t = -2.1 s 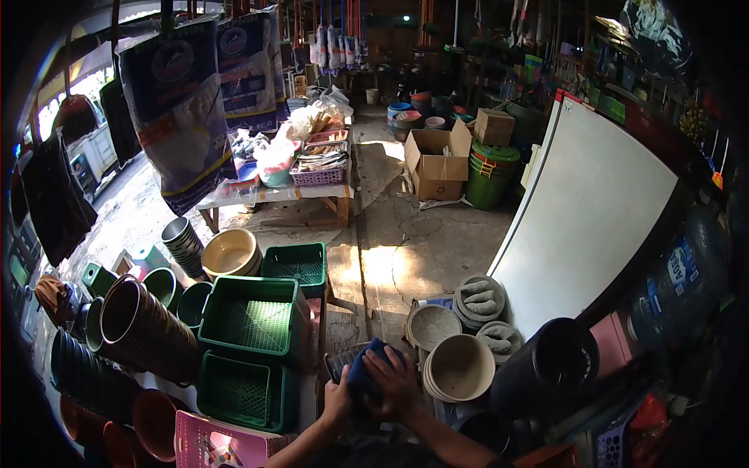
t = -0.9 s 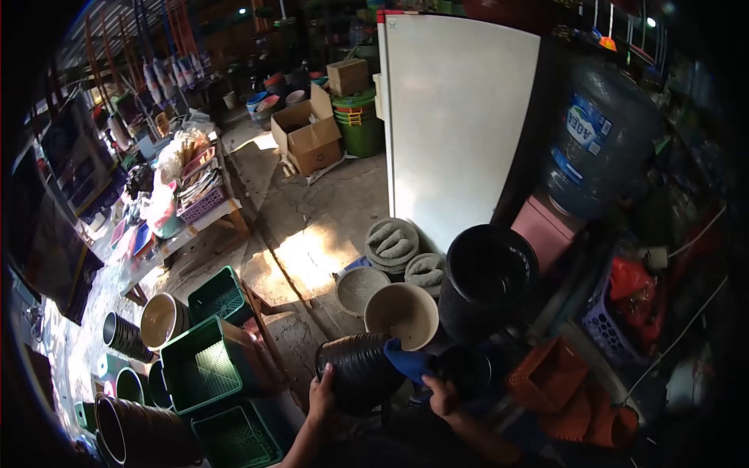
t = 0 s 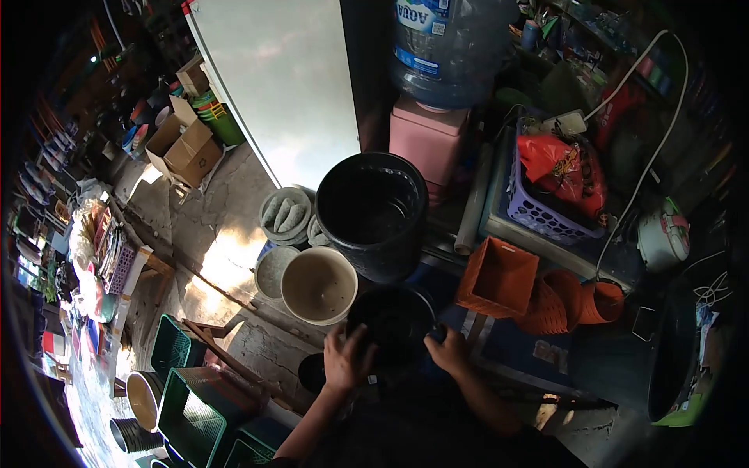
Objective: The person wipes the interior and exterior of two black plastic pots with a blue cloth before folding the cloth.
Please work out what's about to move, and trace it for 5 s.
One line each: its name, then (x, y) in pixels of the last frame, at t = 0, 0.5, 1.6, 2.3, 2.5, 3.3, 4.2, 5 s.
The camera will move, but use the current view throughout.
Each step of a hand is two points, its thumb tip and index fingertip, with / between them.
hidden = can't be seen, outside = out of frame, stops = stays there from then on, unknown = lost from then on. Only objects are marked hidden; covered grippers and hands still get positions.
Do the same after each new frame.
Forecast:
blue cloth: (437, 335) hidden (336, 379) (333, 367) (335, 367) (336, 367) (308, 375) hidden
black ribbed plastic pot: (391, 328) (404, 315) (397, 311) stops
black ribbed plastic pot: (314, 372) (314, 372) (314, 372) (316, 374) (316, 374) (316, 374) (291, 393) (259, 376)
left hand: (382, 354)/(373, 333) (376, 325)/(371, 313) (315, 401)/(312, 399) (318, 392)/(313, 392) (316, 392)/(312, 393) (318, 390)/(313, 393) (280, 414)/(291, 402) (256, 409)/(236, 396)
right hand: (426, 338)/(431, 327) (432, 323)/(442, 297) (344, 378)/(341, 368) (324, 364)/(327, 355) (325, 360)/(328, 351) (329, 360)/(328, 353) (293, 366)/(291, 355) (267, 405)/(259, 391)

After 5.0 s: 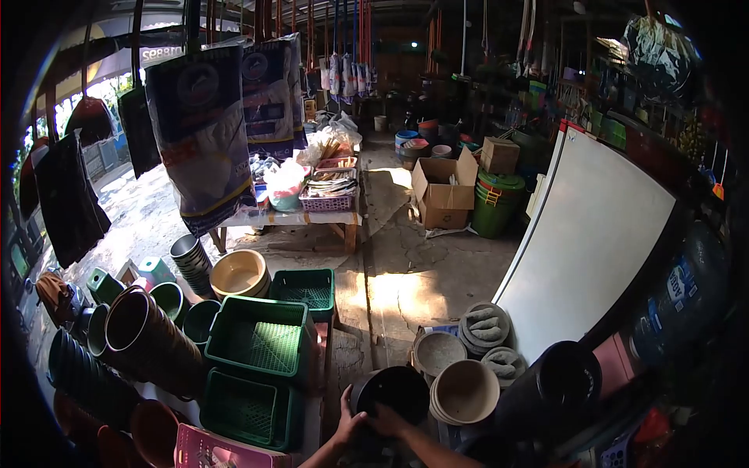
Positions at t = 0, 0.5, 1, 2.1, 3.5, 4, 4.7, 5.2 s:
blue cloth: hidden hidden hidden hidden (387, 381) (388, 359) (368, 387) (407, 346)
black ribbed plastic pot: (392, 400) (388, 394) (382, 397) (384, 394) (364, 384) (391, 402) (374, 365) (393, 394)
left hand: (364, 412)/(350, 386) (361, 407)/(350, 378) (355, 401)/(351, 375) (347, 395)/(348, 369) (373, 407)/(370, 408) (351, 402)/(357, 422) (329, 365)/(365, 366) (360, 391)/(372, 393)
right hand: (361, 415)/(364, 402) (370, 418)/(369, 414) (395, 395)/(392, 388) (409, 419)/(401, 401) (399, 403)/(401, 379) (395, 386)/(389, 372) (357, 422)/(359, 380) (420, 356)/(408, 364)

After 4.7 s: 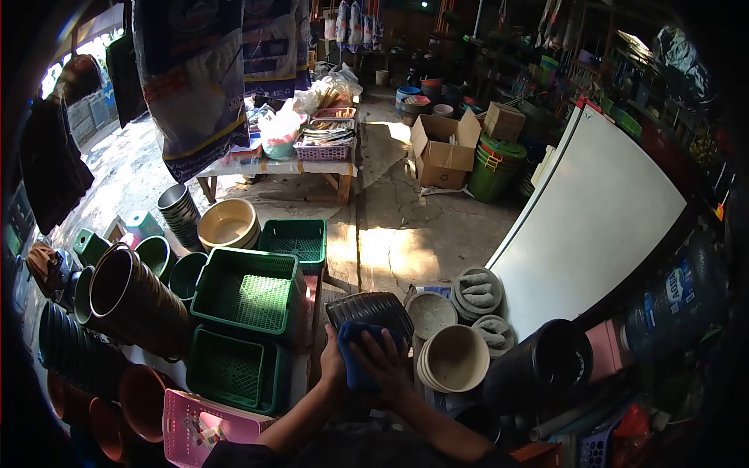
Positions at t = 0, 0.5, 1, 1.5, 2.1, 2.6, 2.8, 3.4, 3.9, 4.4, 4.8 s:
blue cloth: (364, 352) (406, 309) (402, 341) (450, 342) (459, 380) (476, 424) (467, 429) (490, 462) (492, 456) (494, 451) (495, 446)
black ribbed plastic pot: (370, 328) (387, 360) (374, 338) (388, 364) (390, 369) (419, 372) (428, 386) (454, 433) (463, 436) (458, 436) (471, 432)
left hand: (323, 326)/(361, 328) (355, 357)/(367, 359) (372, 348)/(379, 344) (364, 359)/(372, 355) (373, 360)/(385, 359) (428, 394)/(423, 391) (435, 431)/(444, 424) (455, 420)/(456, 406) (464, 421)/(473, 403) (459, 421)/(464, 404) (445, 423)/(445, 413)
right hand: (350, 390)/(355, 345) (419, 320)/(406, 328) (390, 364)/(408, 332) (447, 360)/(430, 359) (456, 402)/(461, 373) (492, 413)/(490, 401) (472, 410)/(484, 400) (488, 456)/(489, 457) (490, 453)/(513, 442) (482, 450)/(502, 440) (494, 437)/(517, 427)

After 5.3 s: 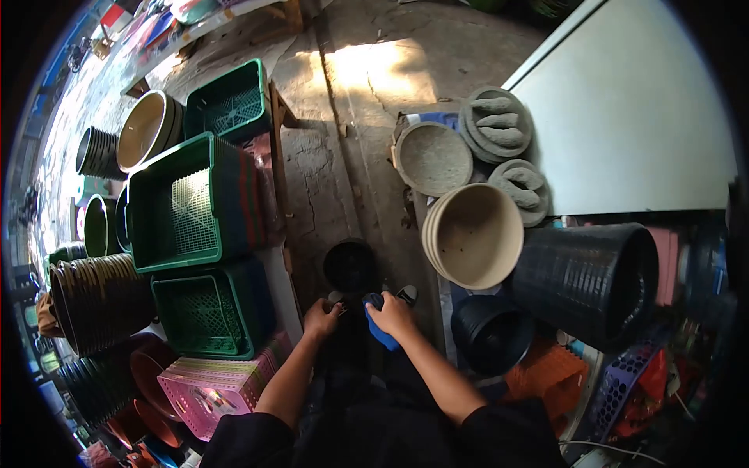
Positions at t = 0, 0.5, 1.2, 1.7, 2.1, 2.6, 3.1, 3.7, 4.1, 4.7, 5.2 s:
blue cloth: (379, 323) (373, 284) (373, 284) (372, 287) (372, 287) (380, 307) (416, 333) (478, 301) (325, 312) hidden hidden
black ribbed plastic pot: (350, 266) (350, 265) (350, 265) (349, 266) (349, 266) (349, 277) (360, 309) (342, 287) (371, 292) (368, 294) (379, 292)
left hand: (340, 304)/(330, 306) (324, 279)/(321, 271) (331, 276)/(321, 271) (329, 275)/(322, 271) (324, 268)/(321, 265) (324, 276)/(315, 265) (290, 339)/(313, 289) (291, 355)/(270, 278) (331, 383)/(275, 288) (327, 378)/(271, 277) (315, 372)/(288, 268)
right hand: (370, 306)/(384, 297) (368, 272)/(377, 264) (370, 267)/(379, 262) (372, 268)/(378, 263) (369, 268)/(376, 264) (373, 282)/(382, 276) (400, 312)/(416, 284) (484, 309)/(482, 283) (348, 333)/(339, 291) (350, 324)/(346, 297) (408, 248)/(395, 249)

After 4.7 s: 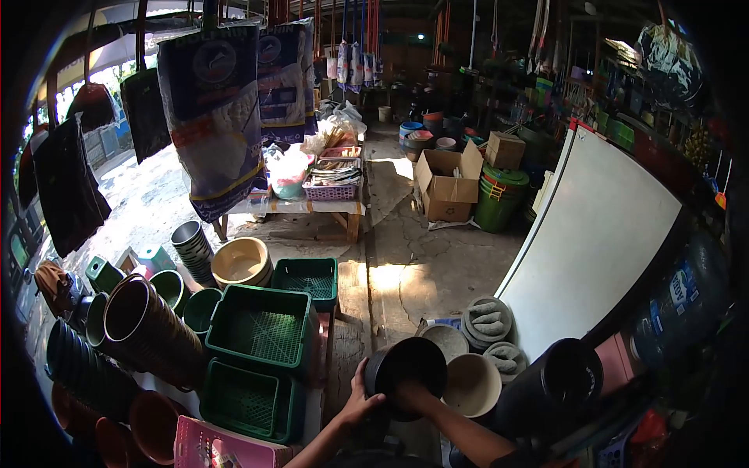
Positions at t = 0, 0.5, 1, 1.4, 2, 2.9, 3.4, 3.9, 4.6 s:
blue cloth: hidden hidden (402, 397) (395, 394) (422, 386) (432, 406) (415, 430) (466, 365) (423, 357)
black ribbed plastic pot: (406, 377) (412, 377) (421, 390) (417, 383) (415, 407) (394, 382) (413, 400) (396, 392) (413, 407)
left hand: (386, 400)/(362, 360) (382, 393)/(370, 359) (393, 409)/(376, 372) (385, 402)/(379, 372) (376, 406)/(386, 377) (355, 384)/(385, 385) (391, 416)/(385, 390) (397, 413)/(390, 409) (381, 399)/(387, 404)
right hand: (391, 400)/(389, 390) (427, 360)/(421, 359) (410, 379)/(393, 383) (400, 410)/(393, 404) (427, 390)/(412, 379) (429, 429)/(438, 391) (422, 432)/(413, 414) (465, 399)/(467, 366) (425, 396)/(422, 374)

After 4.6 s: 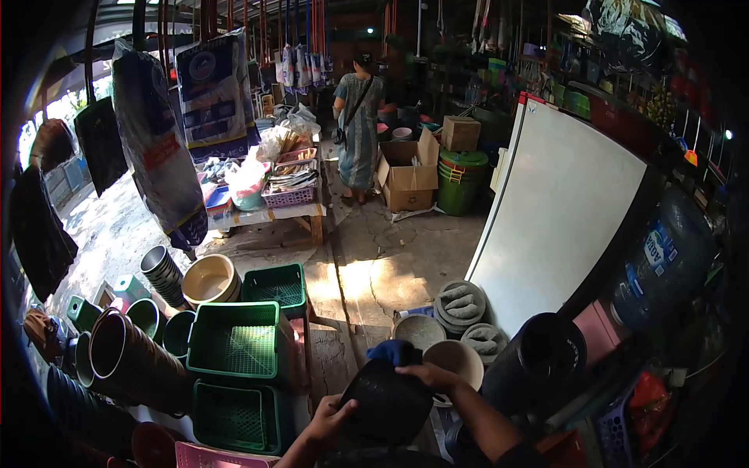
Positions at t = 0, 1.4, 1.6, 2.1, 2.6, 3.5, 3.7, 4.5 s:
blue cloth: (391, 352) (434, 369) (393, 370) (452, 371) (502, 424) hidden hidden (412, 419)
black ribbed plastic pot: (386, 404) (381, 371) (369, 371) (400, 384) (466, 389) (479, 438) (478, 438) (485, 437)
left hand: (351, 399)/(360, 403) (353, 370)/(365, 368) (381, 383)/(384, 377) (388, 383)/(390, 381) (465, 423)/(463, 418) (470, 429)/(478, 411) (468, 428)/(474, 412) (381, 420)/(367, 405)
right hand: (400, 391)/(393, 369) (419, 378)/(420, 362) (393, 392)/(408, 356) (444, 394)/(450, 374) (504, 421)/(515, 405) (495, 459)/(512, 454) (494, 460)/(513, 451) (418, 427)/(419, 410)

